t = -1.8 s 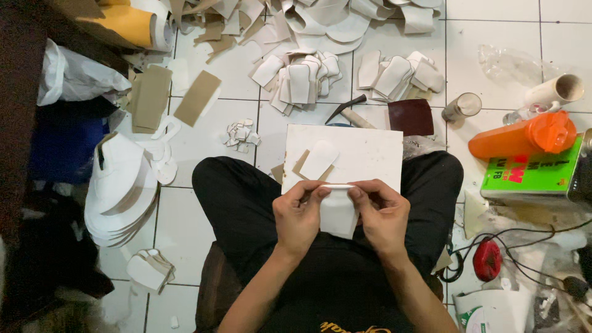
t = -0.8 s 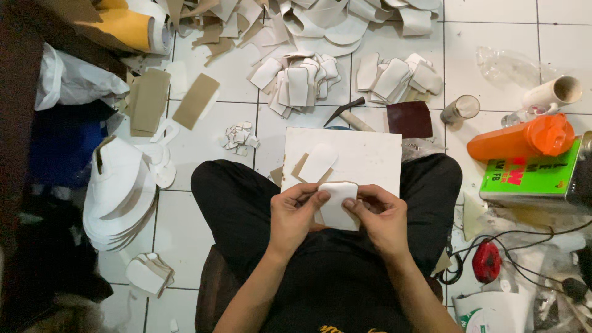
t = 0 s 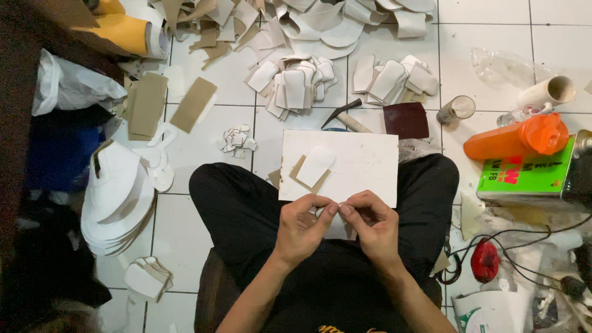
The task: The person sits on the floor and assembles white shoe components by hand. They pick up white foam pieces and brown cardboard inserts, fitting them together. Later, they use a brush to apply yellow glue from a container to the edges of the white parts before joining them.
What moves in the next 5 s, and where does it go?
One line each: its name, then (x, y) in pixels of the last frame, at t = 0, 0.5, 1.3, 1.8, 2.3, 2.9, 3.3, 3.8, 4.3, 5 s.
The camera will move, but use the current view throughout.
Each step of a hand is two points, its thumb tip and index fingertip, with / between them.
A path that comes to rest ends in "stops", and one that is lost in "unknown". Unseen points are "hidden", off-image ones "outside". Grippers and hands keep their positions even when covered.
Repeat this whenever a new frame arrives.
white padded shoe tongue piece: (339, 222) (334, 209) (396, 72) (380, 96) stops
white padded shoe tongue piece with tan backing: (313, 167) (313, 167) (316, 158) (317, 170) (332, 204) (336, 204) (336, 205) (333, 206) (330, 211) (324, 192)
left hand: (337, 206)/(336, 206) (330, 200)/(328, 199) (326, 170)/(306, 145) (312, 160)/(324, 158) (343, 217)/(343, 199) (318, 180)/(346, 183) (332, 199)/(339, 202) (325, 198)/(331, 200) (322, 206)/(329, 213) (322, 182)/(328, 177)
right hand: (343, 206)/(345, 206) (338, 208)/(348, 184) (408, 80)/(420, 77) (314, 203)/(325, 169) (349, 195)/(347, 191) (340, 189)/(351, 188) (349, 180)/(349, 192) (342, 179)/(342, 188) (336, 180)/(338, 189) (341, 192)/(345, 187)

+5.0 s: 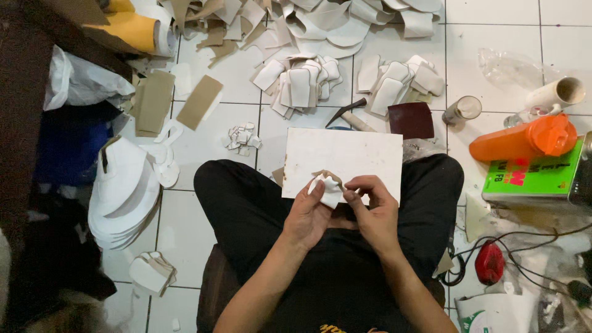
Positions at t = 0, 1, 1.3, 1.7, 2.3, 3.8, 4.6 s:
left hand: (325, 180)/(332, 175) (332, 181)/(340, 181) (332, 188)/(335, 182) (343, 193)/(338, 184) (334, 193)/(324, 192) (335, 198)/(333, 199) (328, 185)/(322, 188)
right hand: (344, 190)/(348, 185) (358, 190)/(360, 193) (357, 191)/(354, 194) (347, 191)/(347, 192) (340, 191)/(338, 190) (344, 191)/(349, 195) (342, 193)/(345, 192)

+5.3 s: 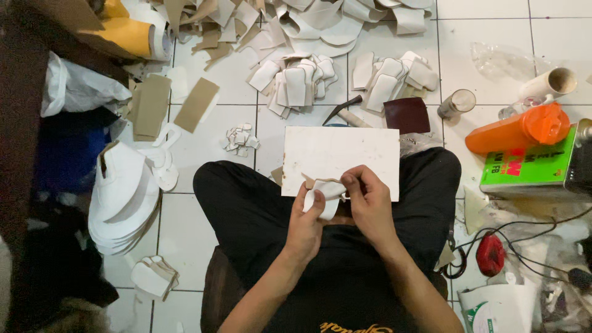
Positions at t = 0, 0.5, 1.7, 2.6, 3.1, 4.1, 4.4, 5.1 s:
white padded shoe tongue piece with tan backing: (326, 196) (324, 194) (331, 200) (331, 213) (334, 213) (334, 203) (335, 199) (331, 204)
left hand: (320, 185)/(326, 182) (320, 181)/(323, 172) (332, 189)/(332, 192) (335, 195)/(329, 193) (327, 199)/(323, 196) (325, 198)/(323, 199) (327, 194)/(327, 193) (322, 204)/(322, 198)
right hand: (348, 176)/(344, 185) (332, 192)/(337, 193) (343, 191)/(348, 194) (329, 214)/(335, 206) (336, 205)/(337, 193) (338, 203)/(348, 191) (345, 193)/(352, 190) (347, 189)/(343, 190)

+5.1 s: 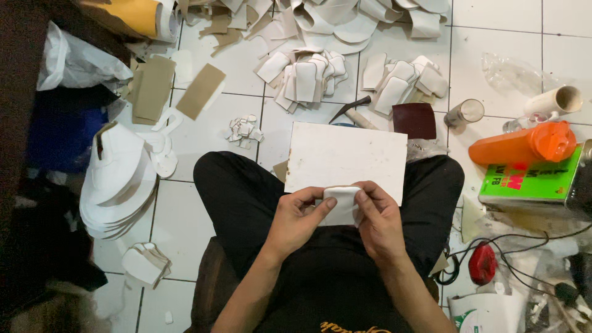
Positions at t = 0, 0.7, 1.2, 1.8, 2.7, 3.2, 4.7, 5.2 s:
white padded shoe tongue piece with tan backing: (341, 205) (338, 214) (338, 210) (346, 202) (344, 180) (404, 79) (396, 85) (396, 85)
left hand: (332, 204)/(332, 198) (336, 196)/(334, 197) (338, 201)/(332, 200) (342, 203)/(338, 198) (339, 180)/(333, 179) (241, 147)/(232, 140) (244, 116)/(233, 107) (193, 110)/(192, 107)
right hand: (358, 192)/(354, 192) (343, 201)/(348, 204) (355, 192)/(355, 195) (353, 187)/(364, 168) (346, 185)/(349, 172) (407, 90)/(426, 85) (407, 166)/(402, 160) (408, 166)/(404, 160)

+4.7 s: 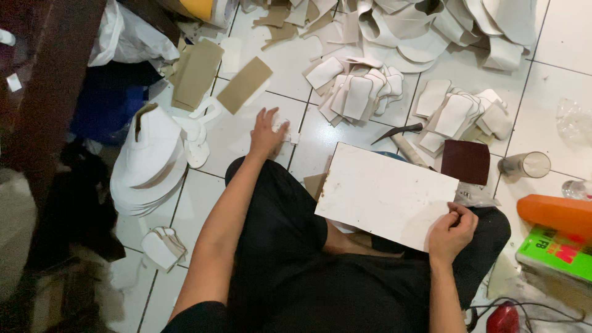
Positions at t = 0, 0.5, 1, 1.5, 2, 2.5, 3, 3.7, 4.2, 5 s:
tan rectangular sheet: (244, 85) (247, 78) (257, 78) (250, 86) stops
stack of white shoe uppers: (149, 161) (149, 161) (149, 161) (146, 162) (151, 164) (153, 169) (152, 169) (146, 164) (204, 144) (385, 184)
left hand: (288, 123)/(277, 110) (234, 104)/(234, 100) (251, 113)/(232, 95) (169, 162)/(134, 142) (144, 176)/(106, 173) (155, 187)/(116, 187) (140, 184)/(149, 205) (120, 183)/(126, 181) (190, 209)/(200, 187) (349, 202)/(347, 178)
right hand: (455, 215)/(451, 208) (457, 216)/(453, 208) (457, 217)/(454, 208) (456, 220)/(451, 210) (458, 221)/(453, 211) (457, 218)/(453, 210) (459, 216)/(454, 209) (459, 219)/(455, 207) (405, 222)/(407, 187) (414, 200)/(424, 176)

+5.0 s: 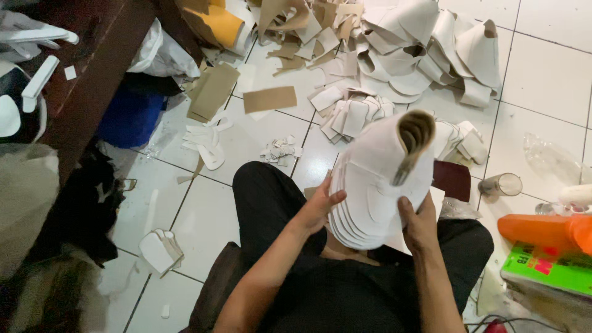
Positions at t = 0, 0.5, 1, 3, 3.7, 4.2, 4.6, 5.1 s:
stack of white shoe uppers: (381, 180) (297, 77) (289, 85) (293, 90) stops
bunch of white strips: hidden hidden hidden (45, 73) (388, 208) (377, 220) (378, 216) (384, 207)
single white strip: hidden hidden hidden hidden (224, 222) (231, 215) (318, 192) (356, 188)
left hand: (351, 190)/(348, 175) (276, 84)/(279, 79) (273, 103)/(246, 96) (6, 40)/(28, 51) (383, 244)/(391, 214) (236, 224)/(219, 221) (323, 203)/(310, 193) (234, 159)/(229, 152)
right hand: (405, 196)/(413, 178) (385, 178)/(386, 169) (400, 224)/(400, 219) (403, 219)/(402, 215) (399, 217)/(406, 206) (419, 222)/(421, 216) (380, 223)/(378, 209) (351, 187)/(361, 197)

